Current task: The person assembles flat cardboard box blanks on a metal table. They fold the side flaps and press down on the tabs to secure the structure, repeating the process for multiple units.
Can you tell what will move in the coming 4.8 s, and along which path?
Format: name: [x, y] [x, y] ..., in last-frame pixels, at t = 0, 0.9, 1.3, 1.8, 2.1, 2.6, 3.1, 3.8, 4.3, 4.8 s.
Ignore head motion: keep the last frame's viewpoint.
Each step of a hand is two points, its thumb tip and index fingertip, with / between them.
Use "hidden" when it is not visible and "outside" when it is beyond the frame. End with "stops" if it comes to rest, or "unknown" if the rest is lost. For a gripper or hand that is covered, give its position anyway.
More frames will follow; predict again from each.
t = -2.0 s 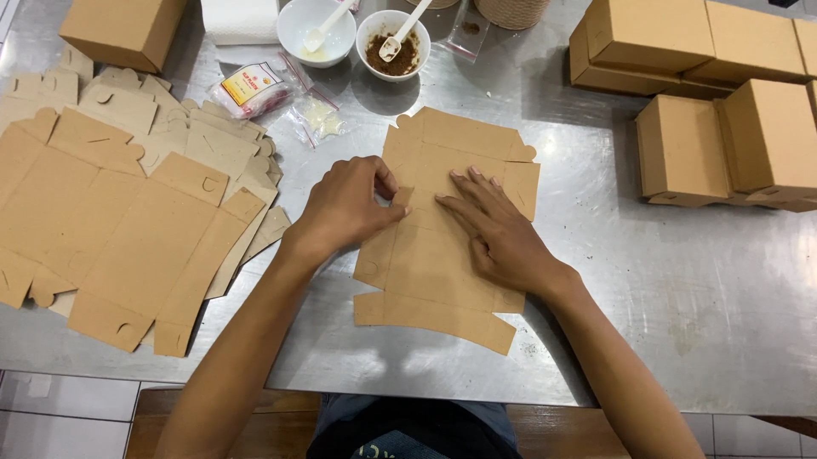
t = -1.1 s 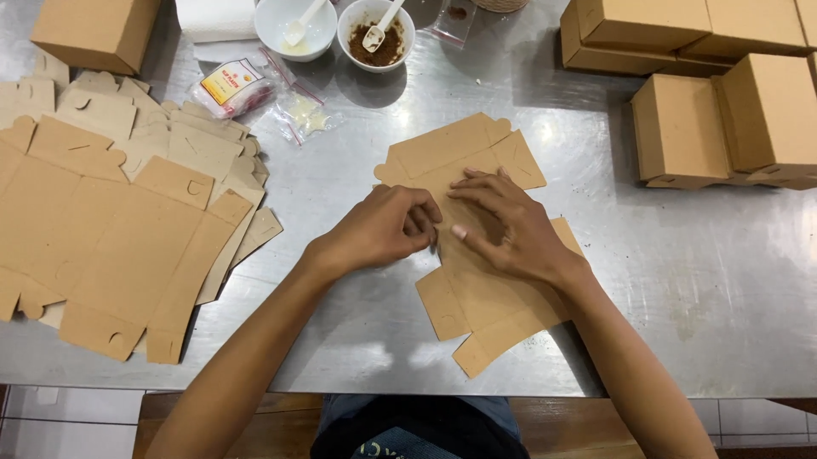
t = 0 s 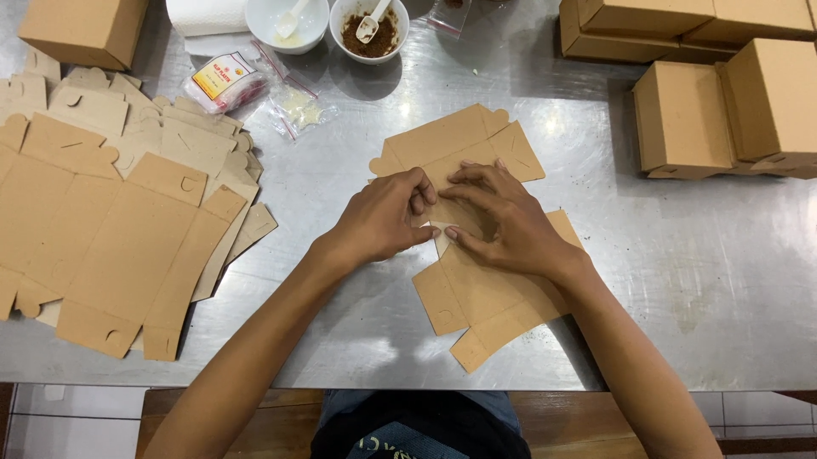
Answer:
left hand: [434, 236]/[429, 206] [429, 233]/[430, 203] [432, 246]/[432, 205] [427, 227]/[431, 202] [433, 241]/[433, 203] [433, 242]/[434, 203] [423, 225]/[431, 200] [436, 254]/[436, 203] [431, 234]/[435, 202] [424, 222]/[435, 201]

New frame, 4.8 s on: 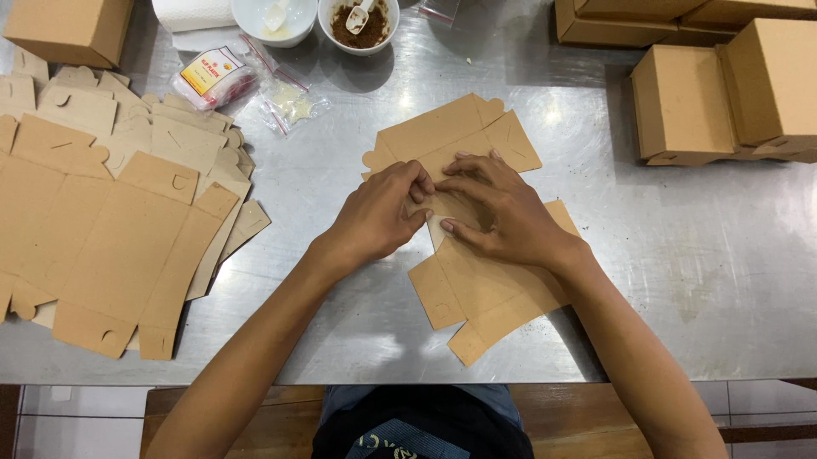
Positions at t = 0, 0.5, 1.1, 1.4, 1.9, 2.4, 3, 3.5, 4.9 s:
flat brown cardboard box blank: [474, 226] [474, 226] [473, 226] [473, 226] [478, 226] [482, 230] [481, 231] [485, 236] [425, 250]
left hand: [419, 215]/[430, 193] [429, 238]/[432, 197] [426, 228]/[431, 199] [422, 217]/[432, 197] [444, 250]/[433, 224] [424, 238]/[425, 226] [480, 253]/[531, 213] [523, 265]/[535, 216] [476, 236]/[478, 178]
right hand: [447, 226]/[436, 188] [448, 226]/[438, 187] [447, 227]/[436, 187] [455, 202]/[442, 187] [551, 148]/[540, 133] [530, 165]/[531, 146] [533, 162]/[534, 132] [529, 180]/[512, 159] [471, 243]/[478, 138]

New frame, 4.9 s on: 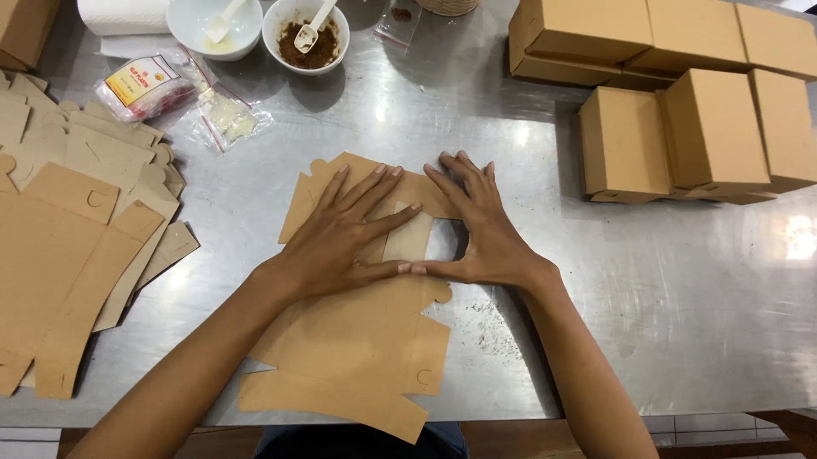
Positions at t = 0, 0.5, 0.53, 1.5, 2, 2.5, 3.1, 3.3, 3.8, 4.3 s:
left hand: [415, 270]/[422, 209] [403, 248]/[421, 210] stops
right hand: [411, 276]/[421, 169] [413, 253]/[426, 161] [414, 250]/[427, 161] [410, 272]/[425, 161] [421, 232]/[431, 159] [423, 231]/[430, 162] [413, 269]/[424, 164] [420, 239]/[428, 161] [430, 215]/[431, 161] [412, 275]/[420, 169]

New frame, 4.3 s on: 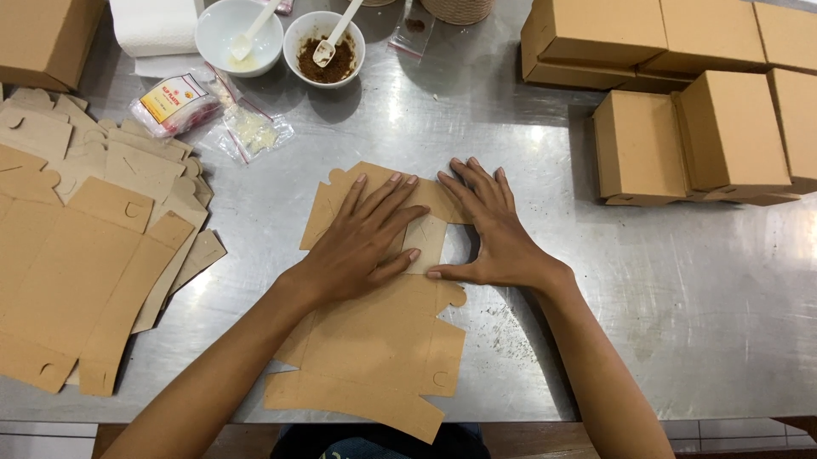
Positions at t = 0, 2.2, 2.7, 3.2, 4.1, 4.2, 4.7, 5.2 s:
right hand: [427, 279]/[434, 176] [436, 249]/[442, 171] [443, 223]/[441, 172] [434, 253]/[428, 182] [430, 271]/[373, 247] stops

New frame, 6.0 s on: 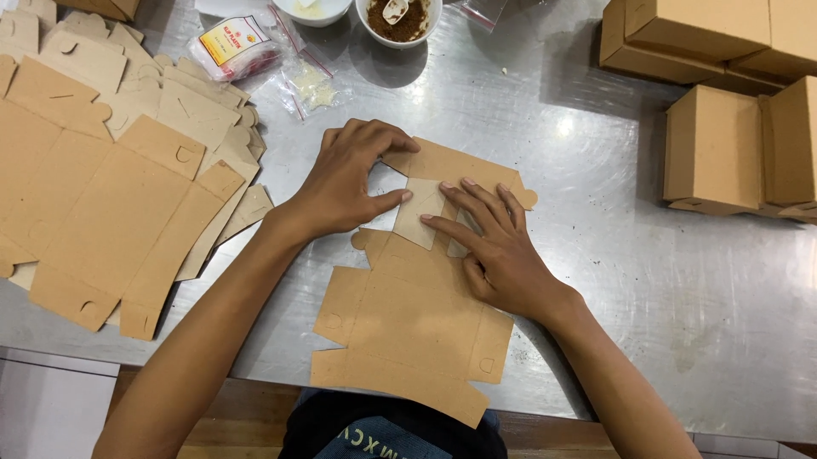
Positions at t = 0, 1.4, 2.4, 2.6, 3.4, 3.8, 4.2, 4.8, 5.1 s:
flat brown cardboard box blank: [424, 270] [424, 268] [425, 270] [426, 270] [425, 270] [423, 273] [434, 279] [459, 184] [604, 120]
left hand: [408, 198]/[415, 152] [398, 223]/[413, 152] [402, 204]/[412, 145] [400, 220]/[412, 150] [403, 196]/[411, 145] [403, 192]/[411, 143] [422, 270]/[405, 184] [393, 143]/[401, 100] [417, 122]/[434, 111]
right hand: [478, 254]/[424, 221] [480, 254]/[426, 222] [480, 254]/[427, 221] [480, 254]/[426, 221] [478, 254]/[425, 222] [478, 233]/[458, 220] [520, 235]/[535, 174] [598, 177]/[647, 100] [753, 196]/[796, 171]

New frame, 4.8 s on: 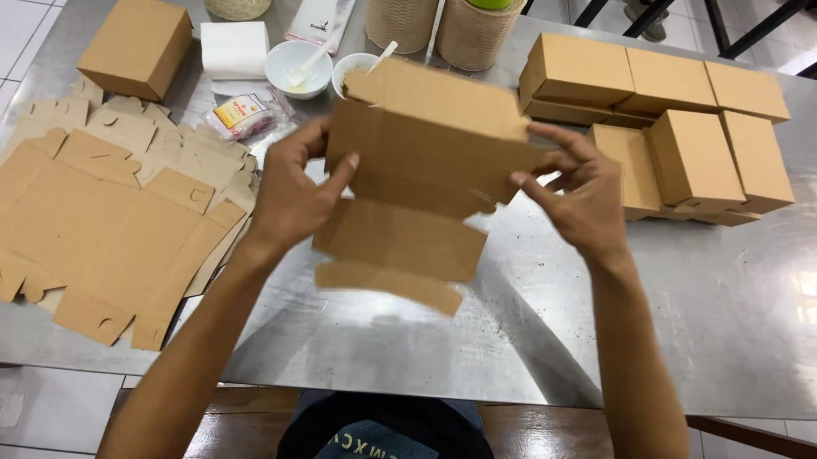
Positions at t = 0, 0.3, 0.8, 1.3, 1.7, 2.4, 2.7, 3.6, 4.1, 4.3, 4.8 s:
flat brown cardboard box blank: [411, 191] [477, 124] [421, 230] stops
left hand: [359, 162]/[362, 132] [363, 129]/[371, 120] [322, 266]/[363, 262] [465, 286]/[453, 225] [442, 276]/[447, 239] stops
right hand: [513, 181]/[534, 125] [588, 168]/[608, 150] [506, 281]/[490, 282] [468, 282]/[469, 222] [454, 301]/[450, 199] [459, 258]/[456, 198] [462, 247]/[456, 196] [459, 295]/[454, 196] [458, 295]/[455, 195] [452, 285]/[456, 194] [456, 248]/[458, 193]

